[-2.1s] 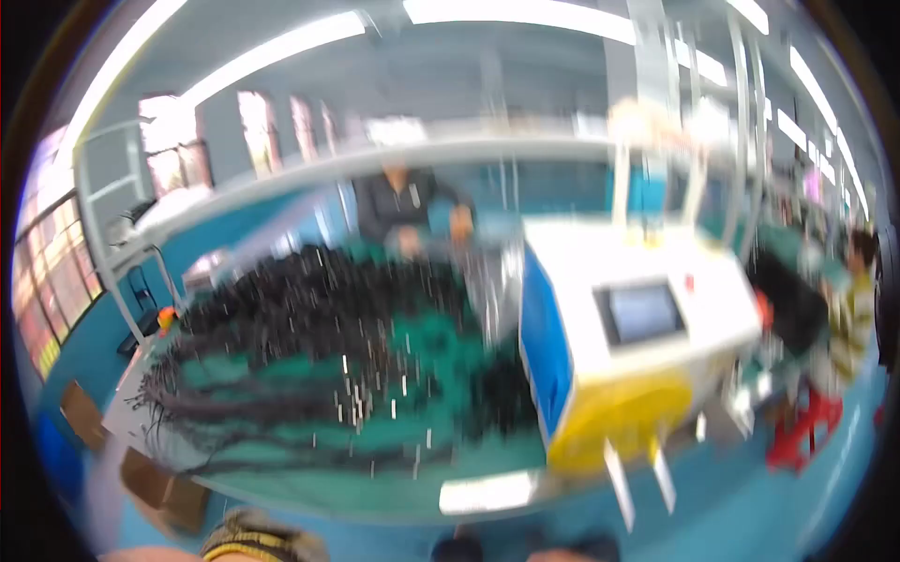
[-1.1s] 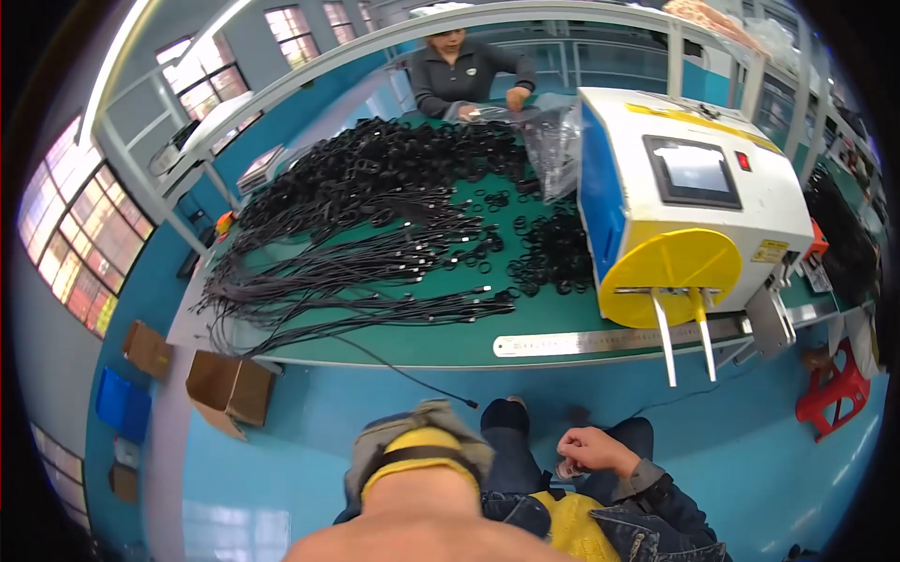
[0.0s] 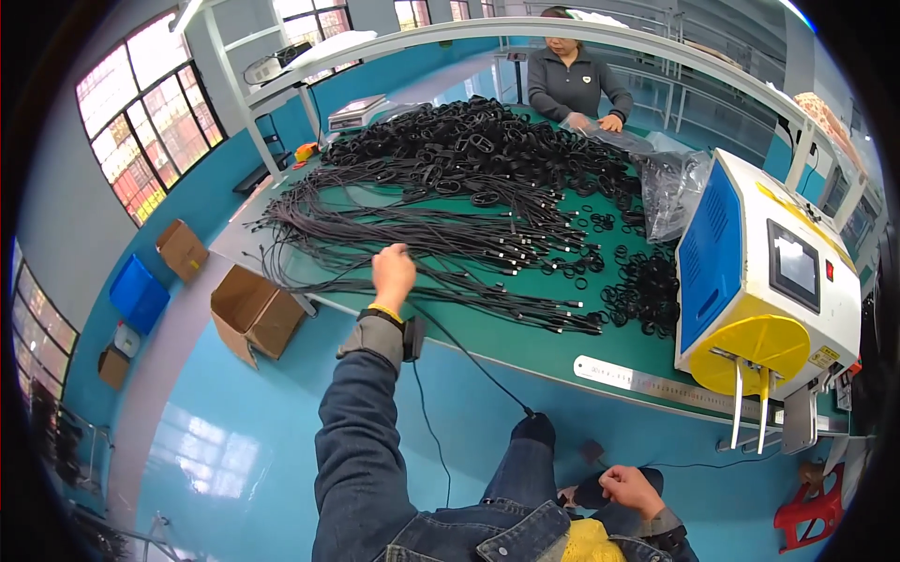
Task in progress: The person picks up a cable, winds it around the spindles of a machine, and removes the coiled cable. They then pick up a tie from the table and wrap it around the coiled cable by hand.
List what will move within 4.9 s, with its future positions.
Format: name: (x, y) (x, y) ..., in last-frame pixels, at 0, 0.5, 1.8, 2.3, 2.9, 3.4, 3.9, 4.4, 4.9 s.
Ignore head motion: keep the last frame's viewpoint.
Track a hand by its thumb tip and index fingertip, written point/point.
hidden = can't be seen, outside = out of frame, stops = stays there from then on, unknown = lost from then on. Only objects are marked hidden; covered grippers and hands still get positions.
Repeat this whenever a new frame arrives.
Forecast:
black cable: hidden (386, 225) (509, 416) (649, 461) (720, 363) (711, 365) (734, 399) (739, 409) (737, 406)
left hand: (403, 255)/(403, 250) (404, 236)/(403, 230) (490, 412)/(492, 412) (657, 476)/(667, 467) (729, 374)/(732, 364) (714, 374)/(719, 365) (702, 402)/(713, 387) (715, 416)/(735, 394) (732, 412)/(751, 368)
right hand: (601, 480)/(600, 486) (589, 473)/(590, 478) (635, 492)/(614, 459) (673, 486)/(667, 480) (750, 398)/(756, 395) (735, 405)/(733, 407) (680, 465)/(678, 467) (705, 450)/(703, 451) (721, 423)/(743, 405)

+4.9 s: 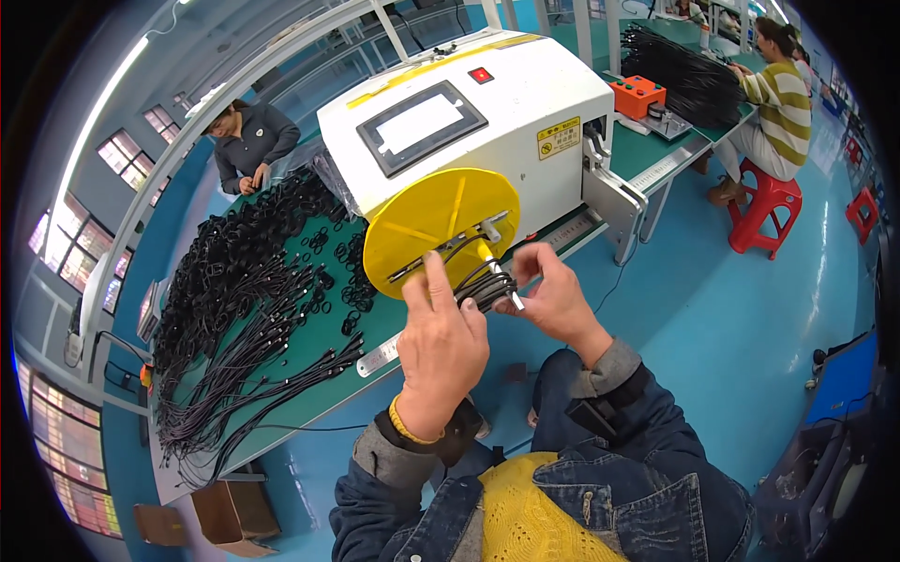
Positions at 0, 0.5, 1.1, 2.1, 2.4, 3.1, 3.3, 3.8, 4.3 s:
black cable: (484, 287) (497, 288) (514, 384) (480, 416) (480, 411) (421, 416) (407, 417) (381, 380) (415, 377)
small black tie: hidden hidden hidden hidden hidden hidden hidden (356, 309) (423, 406)
left hand: (467, 305)/(435, 259) (475, 312)/(461, 271) (499, 400)/(494, 383) (474, 413)/(481, 423) (478, 425)/(482, 435) (419, 424)/(422, 425) (390, 416)/(396, 414) (365, 380)/(364, 376) (411, 387)/(409, 379)
right hand: (496, 308)/(510, 269) (488, 313)/(485, 252) (513, 380)/(509, 363) (458, 411)/(462, 407) (469, 412)/(467, 405) (398, 399)/(389, 393) (367, 316)/(361, 312) (359, 306)/(362, 313) (427, 402)/(425, 410)

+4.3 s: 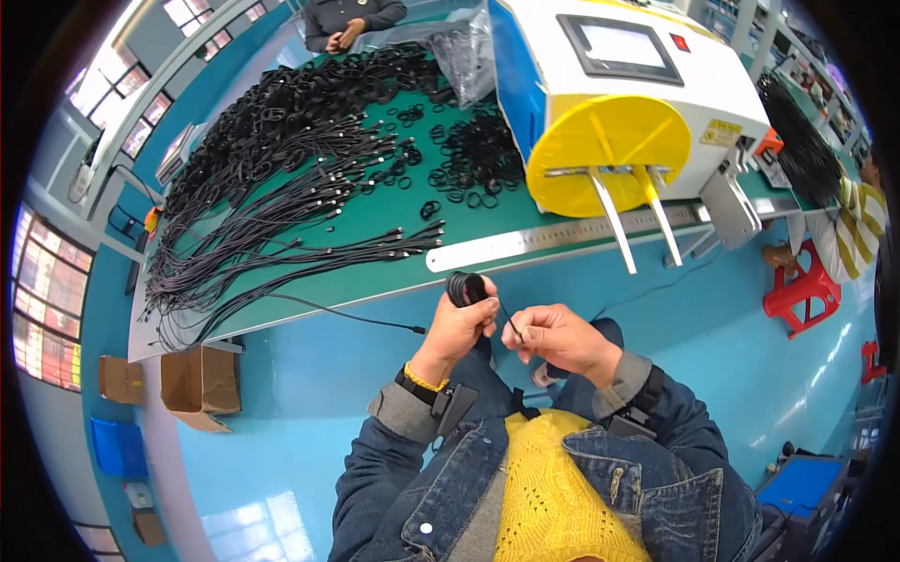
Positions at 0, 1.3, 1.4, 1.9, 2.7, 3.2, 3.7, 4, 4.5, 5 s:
black cable: (465, 291) (501, 324) (502, 324) (518, 330) (287, 163) (287, 163) (287, 163) (287, 163) (287, 163) hidden
black cable: (284, 296) (284, 296) (284, 296) (284, 296) (284, 296) (331, 278) (277, 313) (240, 327) (261, 289) (403, 355)
left hand: (495, 300)/(492, 290) (489, 312)/(534, 321) (496, 320)/(534, 321) (543, 359)/(538, 346) (333, 293)/(336, 276) (327, 286)/(322, 280) (223, 317)/(215, 343) (208, 318)/(202, 339) (215, 296)/(202, 305) (352, 286)/(350, 262)
right hand: (521, 323)/(510, 331) (557, 293)/(552, 297) (552, 290)/(548, 299) (499, 339)/(523, 327) (525, 361)/(532, 363) (460, 303)/(454, 264) (400, 292)/(397, 298) (436, 308)/(433, 315) (678, 342)/(680, 340) (569, 359)/(561, 357)

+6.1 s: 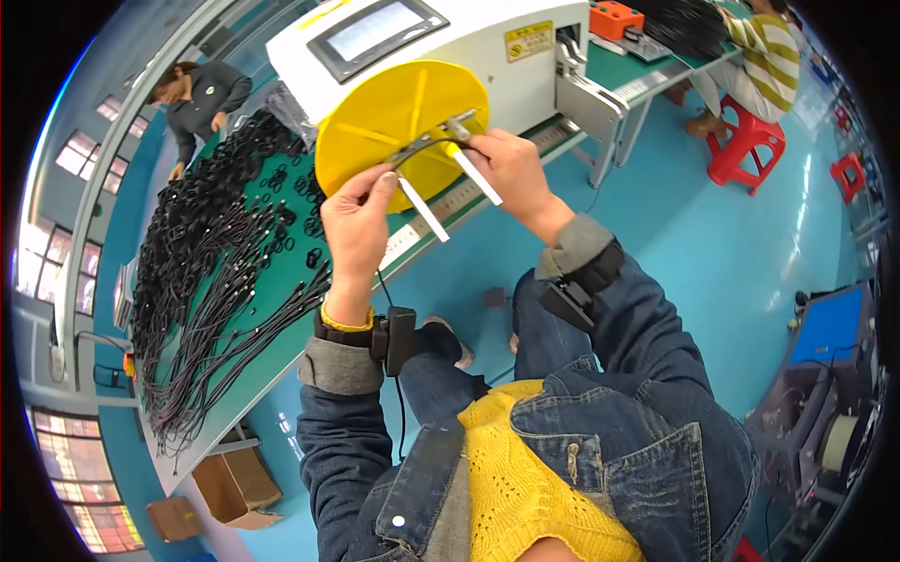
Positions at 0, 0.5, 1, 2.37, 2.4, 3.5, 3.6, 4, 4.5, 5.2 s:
black cable: (395, 169) (400, 176) (402, 197) (449, 180) (447, 181) (442, 192) (442, 194) (449, 187) (452, 184) (447, 195)
left hand: (389, 177)/(392, 169) (392, 195)/(389, 180) (393, 223)/(389, 205) (427, 190)/(420, 170) (426, 195)/(419, 175) (429, 239)/(422, 244) (429, 251)/(428, 253) (426, 202)/(424, 201) (443, 204)/(436, 199) (426, 237)/(416, 216)
right hand: (464, 151)/(467, 146) (486, 170)/(490, 170) (542, 275)/(544, 280) (478, 192)/(475, 200) (478, 193)/(475, 201) (413, 270)/(420, 292) (406, 280)/(413, 301) (418, 260)/(419, 278) (442, 249)/(440, 267) (486, 225)/(472, 225)

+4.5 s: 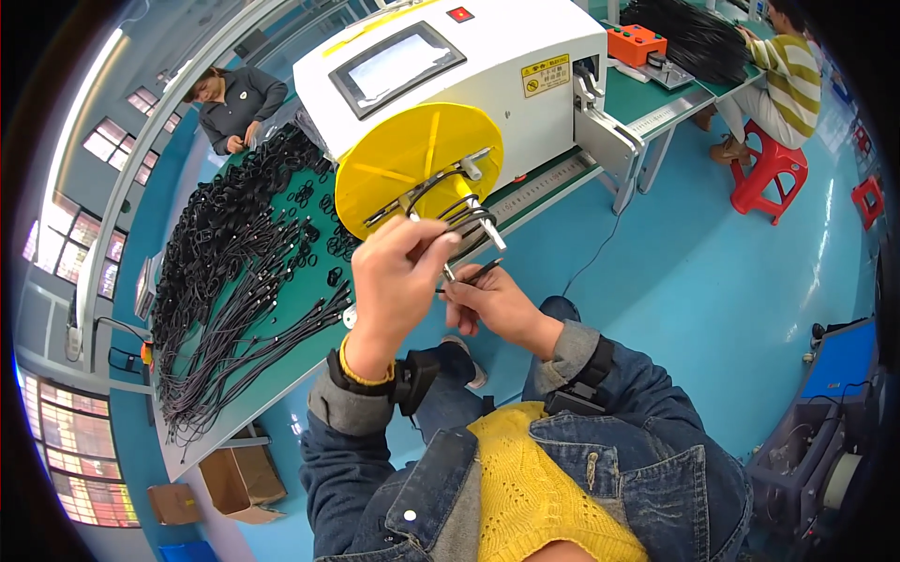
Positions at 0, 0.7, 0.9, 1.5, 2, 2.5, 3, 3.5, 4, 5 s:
black cable: (461, 221) (456, 231) (461, 231) (457, 232) (482, 223) (493, 225) (470, 218) (471, 219) (490, 225) (445, 380)
left hand: (449, 243)/(444, 236) (434, 271)/(426, 250) (435, 259)/(426, 240) (436, 253)/(425, 227) (490, 241)/(457, 182) (470, 240)/(463, 185) (472, 237)/(428, 198) (468, 232)/(431, 202) (480, 247)/(465, 242) (460, 374)/(465, 378)
right hand: (451, 282)/(448, 298) (494, 259)/(481, 258) (496, 257)/(483, 255) (507, 227)/(484, 183) (506, 234)/(499, 221) (487, 238)/(491, 249) (497, 231)/(498, 187) (478, 241)/(468, 172) (488, 243)/(490, 211) (447, 361)/(445, 346)

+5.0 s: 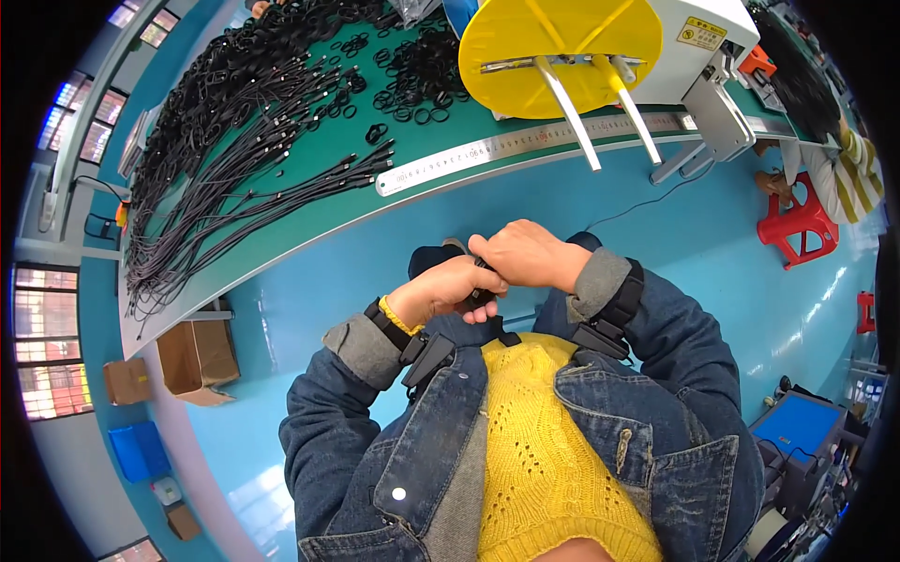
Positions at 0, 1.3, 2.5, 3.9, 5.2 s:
black cable: (481, 285) (410, 232) (399, 106) (460, 235) (464, 249)
small black tie: hidden hidden (433, 118) (496, 215) (467, 253)
left hand: (504, 283)/(504, 289) (435, 232)/(430, 240) (425, 109)/(419, 109) (488, 258)/(483, 255) (467, 227)/(483, 232)
right hand: (489, 264)/(490, 247) (423, 136)/(441, 119) (436, 120)/(439, 125) (499, 239)/(487, 222) (467, 261)/(455, 203)

